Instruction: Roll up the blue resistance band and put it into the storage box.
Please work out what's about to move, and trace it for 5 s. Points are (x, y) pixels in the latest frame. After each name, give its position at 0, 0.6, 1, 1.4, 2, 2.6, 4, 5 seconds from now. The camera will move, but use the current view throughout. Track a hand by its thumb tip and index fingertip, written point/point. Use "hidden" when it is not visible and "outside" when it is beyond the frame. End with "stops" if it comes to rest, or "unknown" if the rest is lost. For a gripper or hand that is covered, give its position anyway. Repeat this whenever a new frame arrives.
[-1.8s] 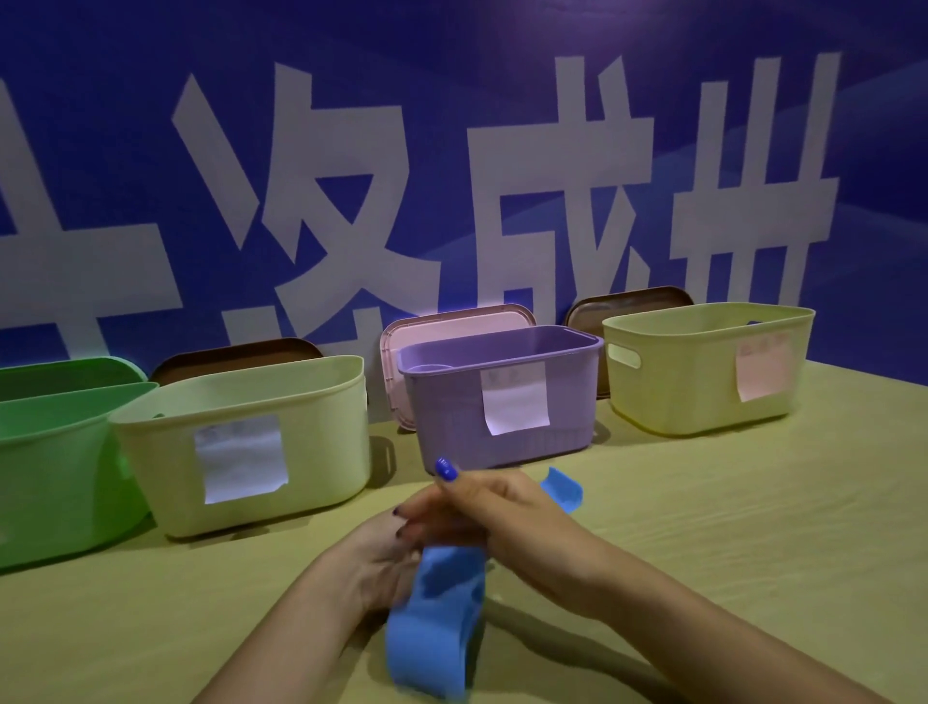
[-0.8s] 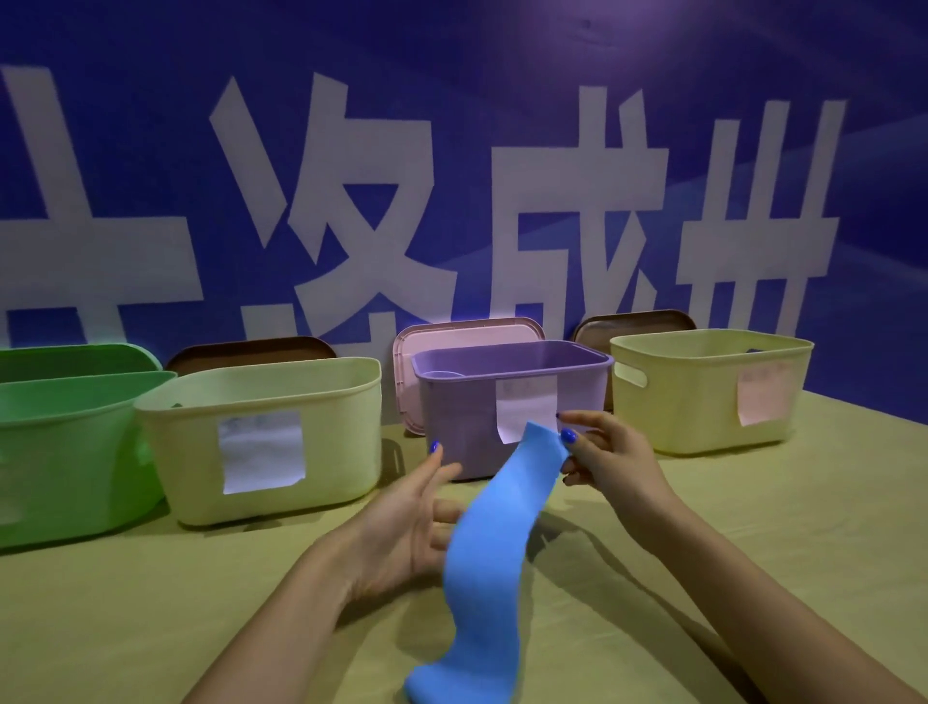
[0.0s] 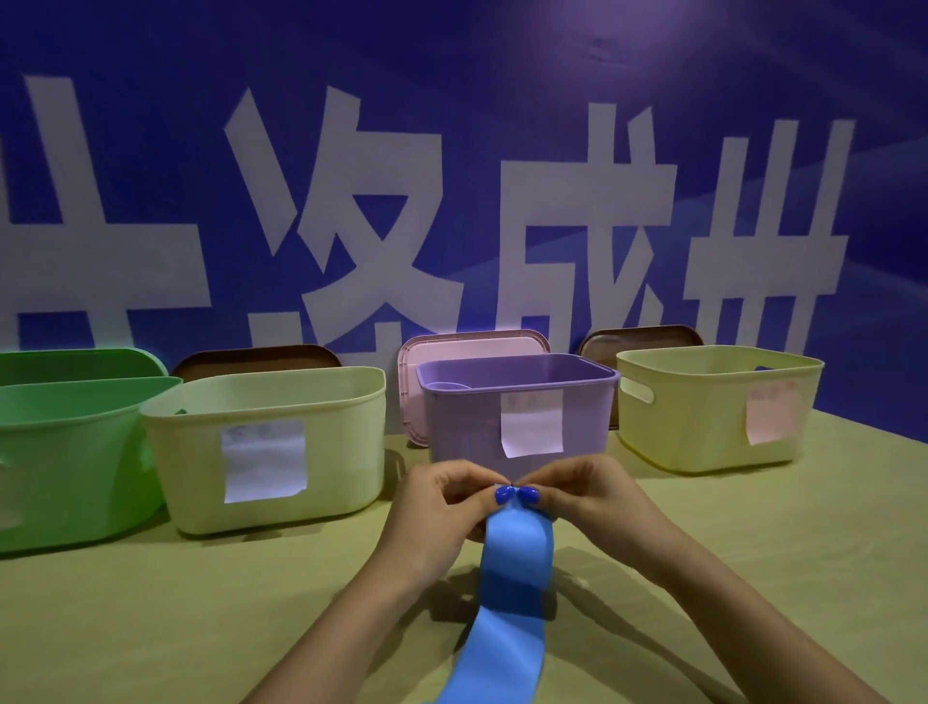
blue resistance band: (510, 598) (522, 575) (523, 565) (523, 582) (520, 564) (517, 575) (526, 570) (526, 570)
left hand: (505, 486)/(513, 486) (520, 481)/(529, 481) (518, 489)/(520, 497) (541, 505)/(538, 507) (518, 490)/(525, 497) (516, 487)/(523, 509) (518, 498)/(534, 505) (510, 519)/(537, 504)
right hand: (515, 486)/(501, 489) (527, 465)/(518, 473) (525, 471)/(520, 482) (528, 486)/(516, 488) (516, 498)/(516, 501) (514, 492)/(510, 512) (529, 497)/(524, 500) (537, 510)/(531, 508)

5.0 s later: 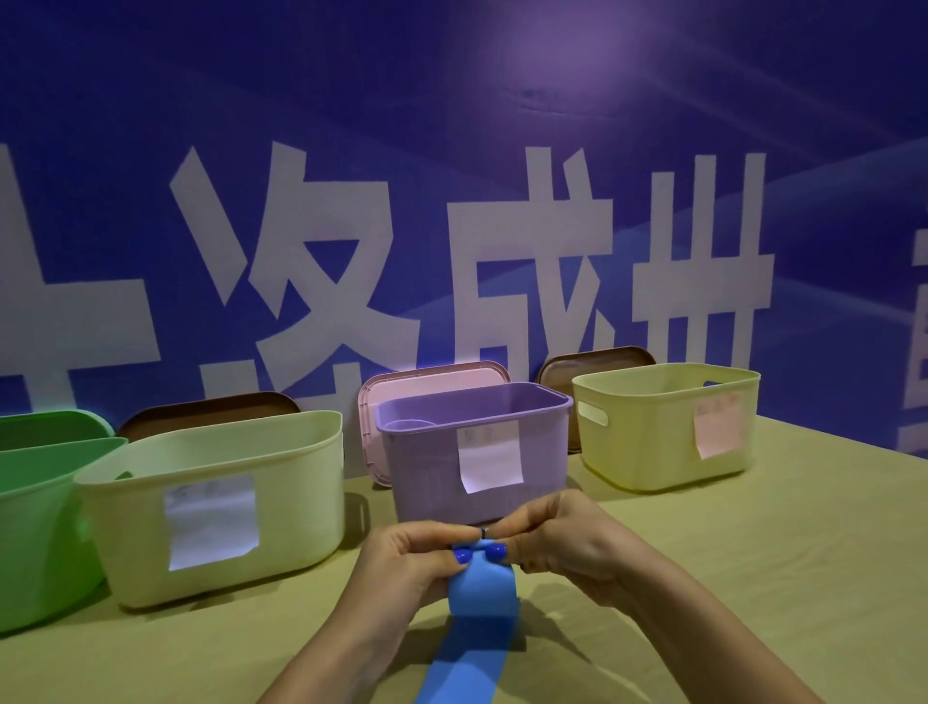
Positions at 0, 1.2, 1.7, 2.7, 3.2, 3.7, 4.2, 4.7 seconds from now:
blue resistance band: (481, 613) (476, 632) (476, 631) (467, 651) (466, 649) (414, 662) (429, 650) (420, 659)
left hand: (465, 559)/(488, 542) (460, 557)/(464, 532) (457, 536)/(459, 523) (452, 562)/(449, 517) (450, 520)/(471, 560) (473, 509)/(461, 567) (472, 512)/(527, 578) (499, 567)/(494, 585)
right hand: (491, 548)/(484, 546) (484, 549)/(483, 550) (481, 534)/(476, 533) (462, 547)/(453, 544) (475, 529)/(464, 549) (469, 538)/(444, 542) (487, 520)/(468, 539) (489, 525)/(482, 547)

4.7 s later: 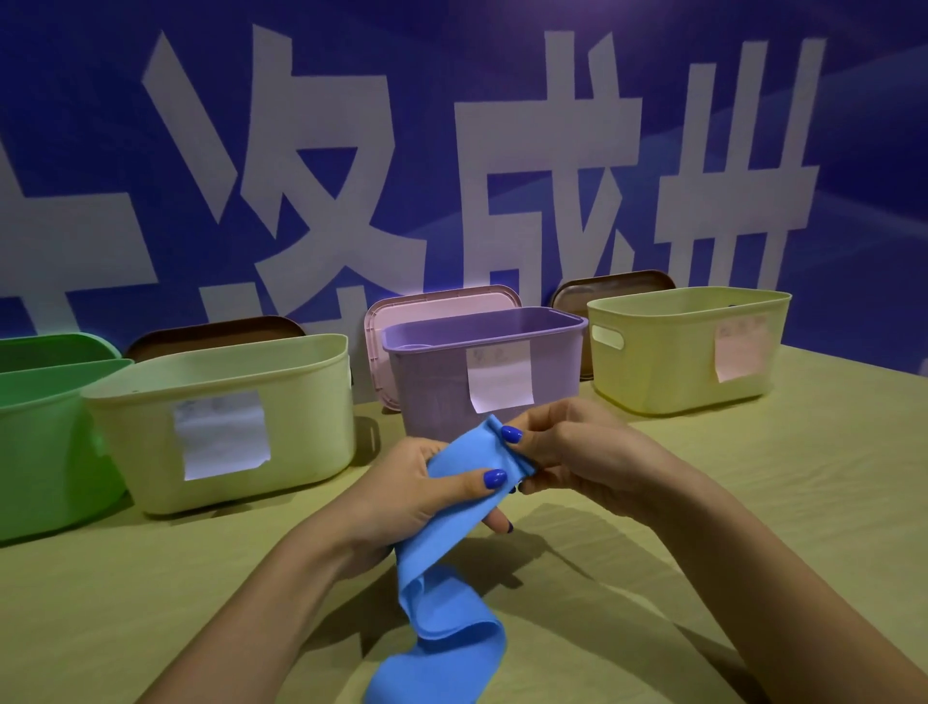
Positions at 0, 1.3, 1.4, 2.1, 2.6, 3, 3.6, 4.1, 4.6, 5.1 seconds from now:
blue resistance band: (431, 559) (424, 564) (416, 565) (415, 573) (419, 579) (426, 581) (421, 594) (422, 573) (423, 580) (431, 583)
left hand: (510, 475)/(505, 492) (503, 497)/(501, 512) (505, 496)/(504, 511) (515, 500)/(505, 520) (523, 497)/(517, 518) (500, 468)/(494, 495) (499, 485)/(494, 500) (507, 489)/(487, 509) (517, 500)/(494, 508) (520, 515)/(490, 516)
right hand: (499, 438)/(492, 458) (480, 444)/(480, 459) (480, 448)/(481, 460) (473, 481)/(475, 484) (465, 486)/(489, 485) (470, 422)/(434, 419) (462, 446)/(453, 485) (476, 447)/(461, 459) (489, 464)/(480, 473) (474, 488)/(458, 480)

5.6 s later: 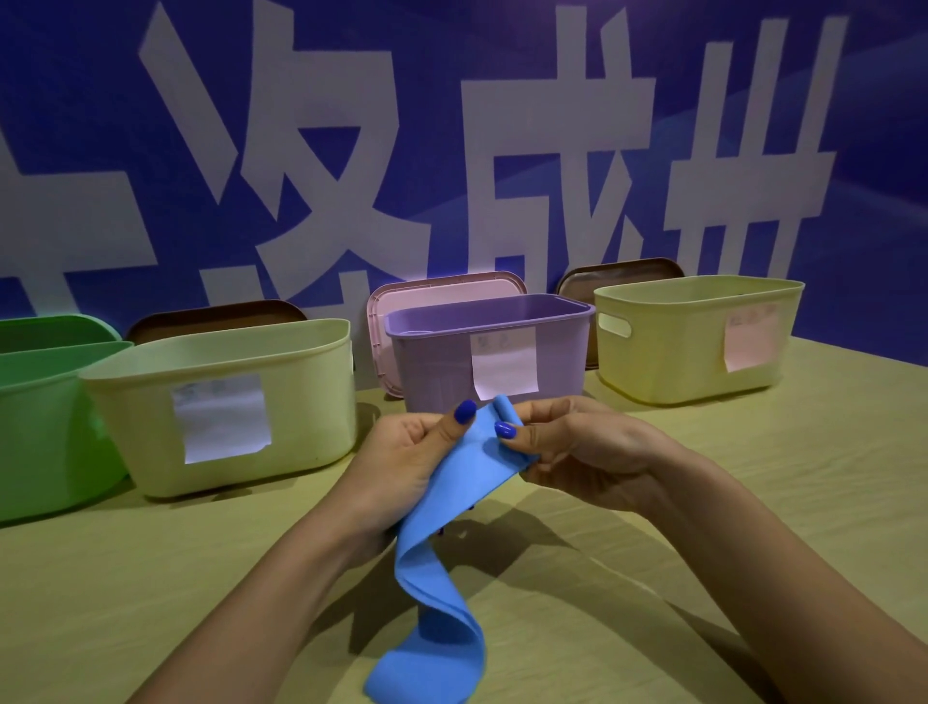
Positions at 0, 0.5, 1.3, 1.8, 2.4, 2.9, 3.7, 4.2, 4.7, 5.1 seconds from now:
blue resistance band: (423, 534) (431, 533) (433, 531) (418, 533) (416, 519) (425, 524) (425, 510) (426, 532) (426, 525) (433, 515)
left hand: (475, 409)/(468, 465) (482, 402)/(472, 446) (493, 437)/(490, 465) (491, 473)/(472, 502) (484, 442)/(484, 475) (495, 445)/(508, 465) (483, 419)/(488, 436) (499, 461)/(467, 482) (502, 461)/(466, 470) (484, 410)/(470, 468)
right hand: (501, 443)/(480, 435) (489, 465)/(470, 436) (492, 441)/(460, 435) (499, 452)/(493, 448) (492, 465)/(494, 448) (487, 476)/(486, 447) (481, 432)/(456, 418) (492, 426)/(481, 434) (488, 431)/(479, 430) (479, 444)/(469, 439)

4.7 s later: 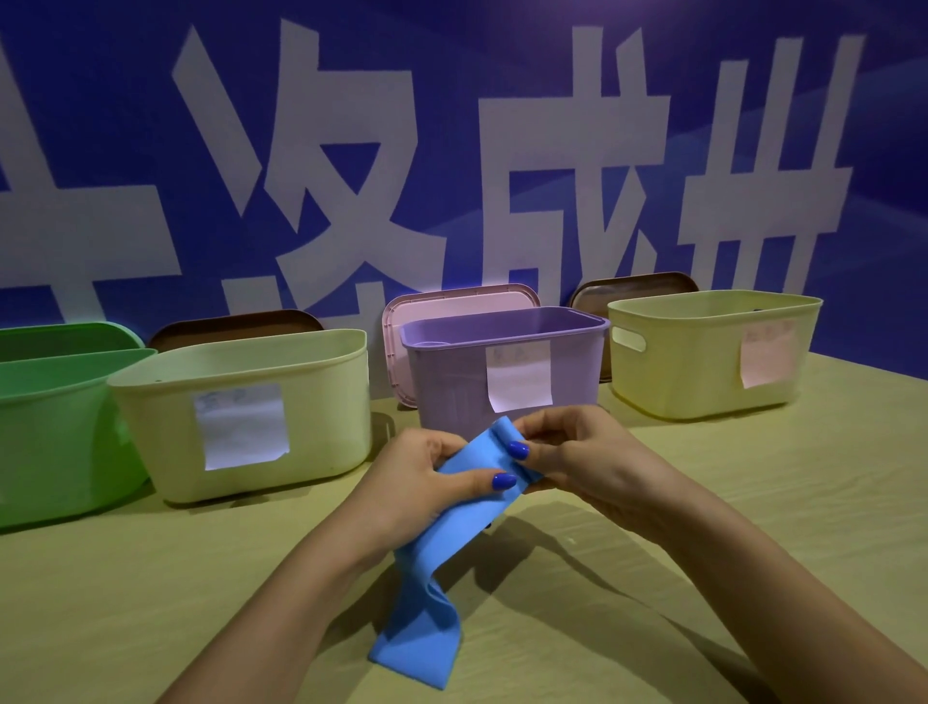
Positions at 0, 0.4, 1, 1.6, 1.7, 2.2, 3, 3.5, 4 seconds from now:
blue resistance band: (442, 537) (449, 528) (449, 530) (462, 536) (460, 536) (458, 537) (449, 519) (457, 504) (457, 513)
left hand: (519, 475)/(481, 483) (502, 424)/(486, 481) (499, 440)/(483, 472) (519, 489)/(492, 506) (520, 488)/(501, 501) (520, 477)/(525, 488) (496, 453)/(504, 475) (499, 475)/(471, 498) (508, 482)/(489, 501)
right hand: (504, 445)/(495, 443) (496, 457)/(485, 452) (499, 447)/(471, 439) (528, 446)/(517, 442) (528, 450)/(517, 441) (515, 474)/(503, 461) (503, 446)/(474, 437) (513, 432)/(497, 437) (490, 452)/(486, 442)

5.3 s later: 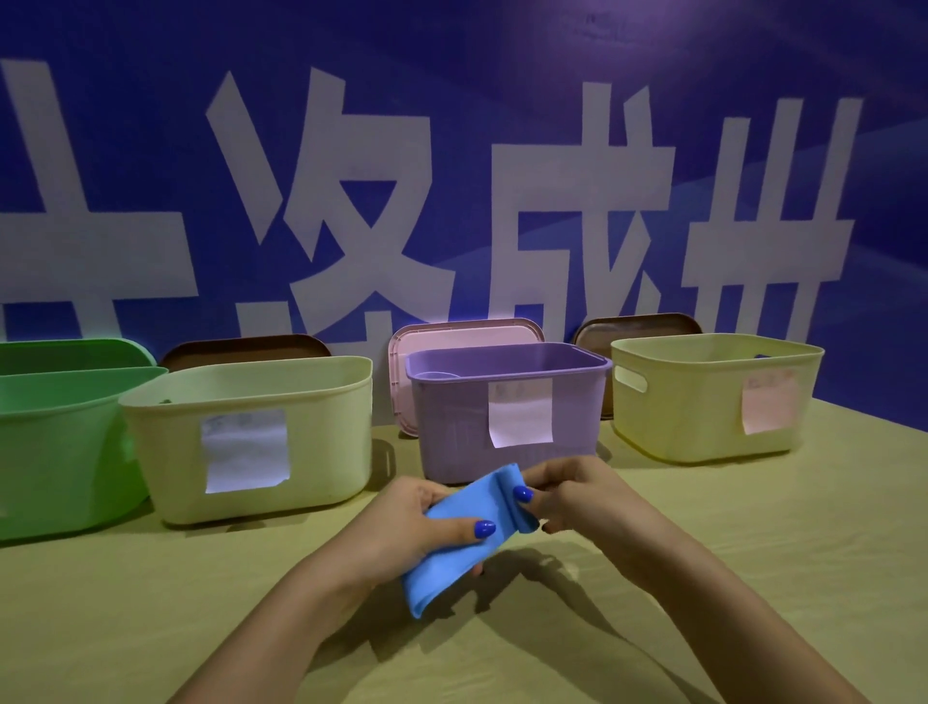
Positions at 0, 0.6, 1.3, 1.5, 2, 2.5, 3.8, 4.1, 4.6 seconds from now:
blue resistance band: (467, 523) (464, 516) (472, 506) (472, 528) (472, 528) (463, 516) (496, 459) (499, 462) (503, 467)
left hand: (493, 529)/(485, 540) (493, 535)/(473, 525) (522, 515)/(488, 514) (499, 453)/(483, 504) (498, 469)/(493, 500) (484, 486)/(459, 503) (470, 473)/(445, 432) (485, 482)/(461, 432) (475, 461)/(480, 441)
right hand: (518, 494)/(502, 497) (513, 493)/(505, 496) (498, 512)/(479, 502) (494, 513)/(481, 498) (491, 527)/(483, 492) (503, 494)/(474, 486) (531, 464)/(516, 447) (524, 469)/(516, 449) (511, 482)/(503, 459)

